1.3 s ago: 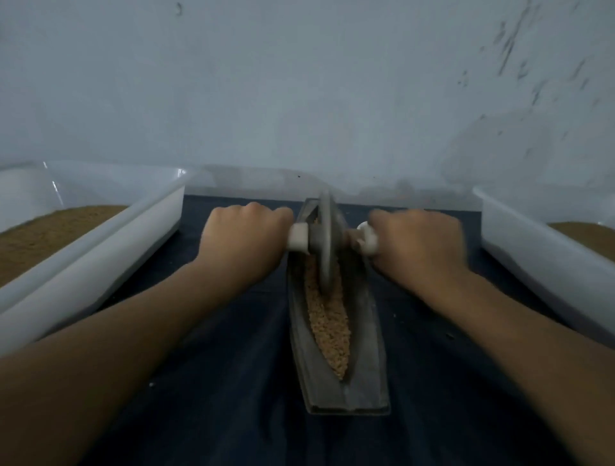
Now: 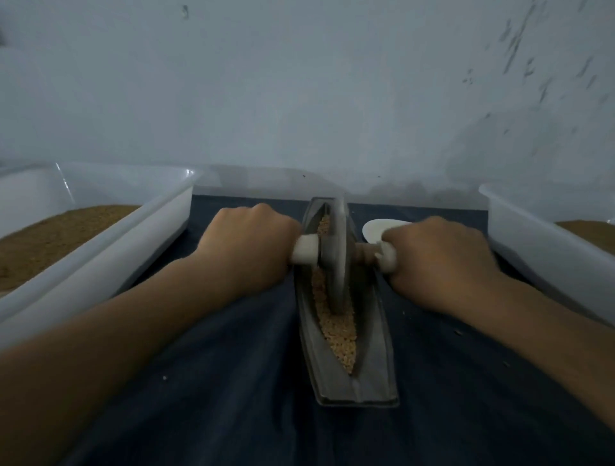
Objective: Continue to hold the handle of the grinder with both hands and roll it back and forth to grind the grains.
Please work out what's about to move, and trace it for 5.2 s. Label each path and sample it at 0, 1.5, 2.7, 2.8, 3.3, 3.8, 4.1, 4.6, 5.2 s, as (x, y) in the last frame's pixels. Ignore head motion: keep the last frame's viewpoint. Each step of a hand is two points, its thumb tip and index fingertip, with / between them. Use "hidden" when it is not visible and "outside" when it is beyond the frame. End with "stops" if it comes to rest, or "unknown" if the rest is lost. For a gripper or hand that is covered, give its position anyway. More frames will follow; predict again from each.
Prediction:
metal grinding wheel with wooden axle handles: (339, 252) (333, 236) (343, 268) (332, 252) (335, 249) (336, 250) (335, 241) (333, 250) (341, 267)
left hand: (287, 249)/(287, 242) (287, 240)/(285, 236) (273, 262)/(275, 251) (272, 255)/(271, 249) (277, 244)/(275, 239) (264, 253)/(264, 247) (272, 247)/(272, 242) (270, 256)/(266, 246) (264, 271)/(266, 258)
right hand: (393, 259)/(405, 258) (381, 249)/(391, 245) (401, 274)/(411, 263) (386, 255)/(394, 249) (382, 246)/(394, 243) (388, 252)/(397, 247) (391, 255)/(400, 251) (388, 257)/(396, 250) (404, 275)/(414, 266)

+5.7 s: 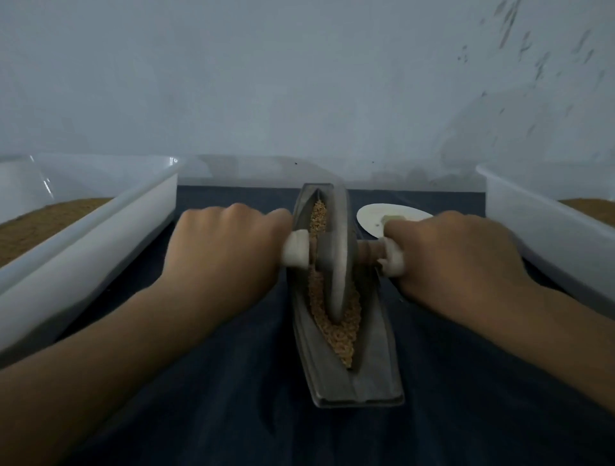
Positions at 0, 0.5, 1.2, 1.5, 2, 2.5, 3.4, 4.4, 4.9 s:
metal grinding wheel with wooden axle handles: (338, 252) (336, 255) (327, 209) (333, 254) (332, 248) (329, 247) (322, 215) (332, 213) (334, 212)
left hand: (256, 244)/(257, 238) (261, 252)/(256, 243) (273, 206)/(274, 207) (256, 258)/(256, 244) (258, 248)/(258, 241) (265, 259)/(258, 249) (271, 220)/(270, 220) (275, 209)/(277, 204) (276, 195)/(281, 194)
right hand: (396, 252)/(408, 246) (398, 265)/(409, 251) (366, 216)/(370, 216) (401, 259)/(413, 246) (391, 259)/(406, 244) (398, 256)/(408, 246) (375, 224)/(376, 220) (376, 225)/(379, 219) (372, 221)/(379, 218)

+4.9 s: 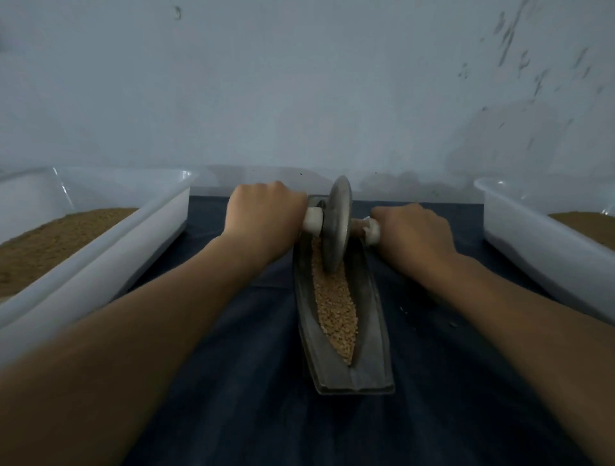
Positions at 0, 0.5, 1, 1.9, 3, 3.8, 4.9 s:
metal grinding wheel with wooden axle handles: (337, 225) (321, 221) (322, 221) (337, 249) (331, 238) (331, 243) (334, 249)
left hand: (283, 208)/(287, 207) (278, 226)/(277, 227) (278, 223)/(278, 224) (268, 238)/(270, 233) (270, 237)/(269, 235) (273, 241)/(271, 234) (273, 248)/(268, 244)
right hand: (373, 233)/(380, 231) (374, 225)/(372, 217) (369, 219)/(368, 212) (385, 246)/(394, 243) (391, 241)/(395, 238) (387, 245)/(395, 241) (393, 258)/(402, 256)

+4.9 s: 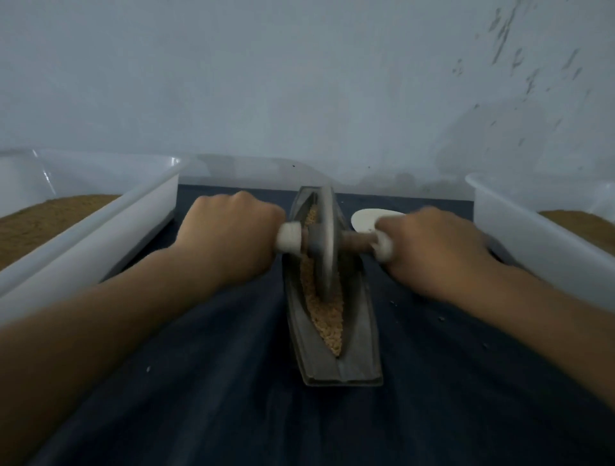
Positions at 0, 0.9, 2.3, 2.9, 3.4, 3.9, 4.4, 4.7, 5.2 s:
metal grinding wheel with wooden axle handles: (327, 240) (326, 215) (326, 250) (324, 231) (324, 245) (324, 237) (329, 253) (333, 225) (313, 215)
left hand: (264, 238)/(259, 234) (278, 208)/(280, 202) (251, 255)/(250, 246) (258, 230)/(258, 228) (258, 239)/(258, 233) (253, 240)/(252, 236) (250, 252)/(251, 243) (277, 214)/(280, 209) (268, 223)/(267, 220)
right hand: (385, 251)/(394, 250) (364, 224)/(364, 220) (386, 251)/(401, 246) (372, 233)/(382, 232) (378, 238)/(390, 235) (374, 239)/(389, 235) (387, 254)/(400, 248) (373, 237)/(384, 238) (367, 218)/(372, 219)

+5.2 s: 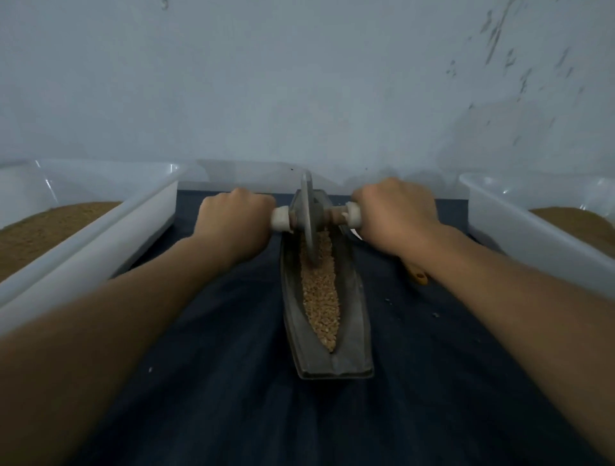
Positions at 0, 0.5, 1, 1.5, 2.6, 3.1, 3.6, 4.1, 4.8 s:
metal grinding wheel with wooden axle handles: (308, 217) (318, 212) (319, 218) (313, 215) (319, 213) (324, 211) (315, 220) (321, 218) (320, 227)
left hand: (265, 226)/(263, 223) (265, 214)/(264, 209) (259, 219)/(259, 217) (258, 217)/(257, 218) (260, 211)/(262, 209) (265, 202)/(267, 200) (259, 220)/(258, 221) (262, 214)/(263, 214) (262, 230)/(263, 227)
right hand: (361, 219)/(366, 220) (361, 213)/(367, 217) (362, 222)/(375, 222) (363, 206)/(372, 211) (369, 216)/(377, 222) (362, 217)/(370, 220) (365, 218)/(373, 217) (362, 218)/(369, 220) (373, 236)/(384, 234)

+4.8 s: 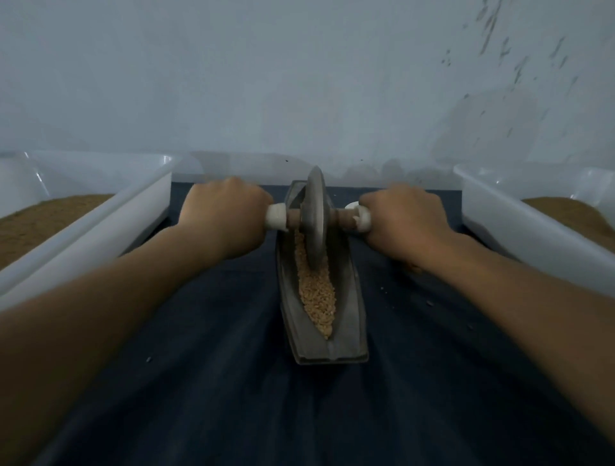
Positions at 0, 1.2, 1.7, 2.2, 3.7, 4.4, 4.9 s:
metal grinding wheel with wooden axle handles: (315, 218) (320, 248) (323, 247) (314, 238) (312, 236) (325, 253) (321, 254)
left hand: (258, 221)/(258, 219) (252, 240)/(251, 236) (253, 246)/(250, 239) (254, 238)/(250, 232) (255, 240)/(251, 231) (242, 249)/(240, 238) (241, 262)/(235, 249)
right hand: (368, 227)/(379, 224) (379, 248)/(394, 237) (381, 257)/(393, 242) (369, 243)/(377, 233) (367, 238)/(370, 228) (382, 248)/(393, 243) (389, 253)/(402, 243)

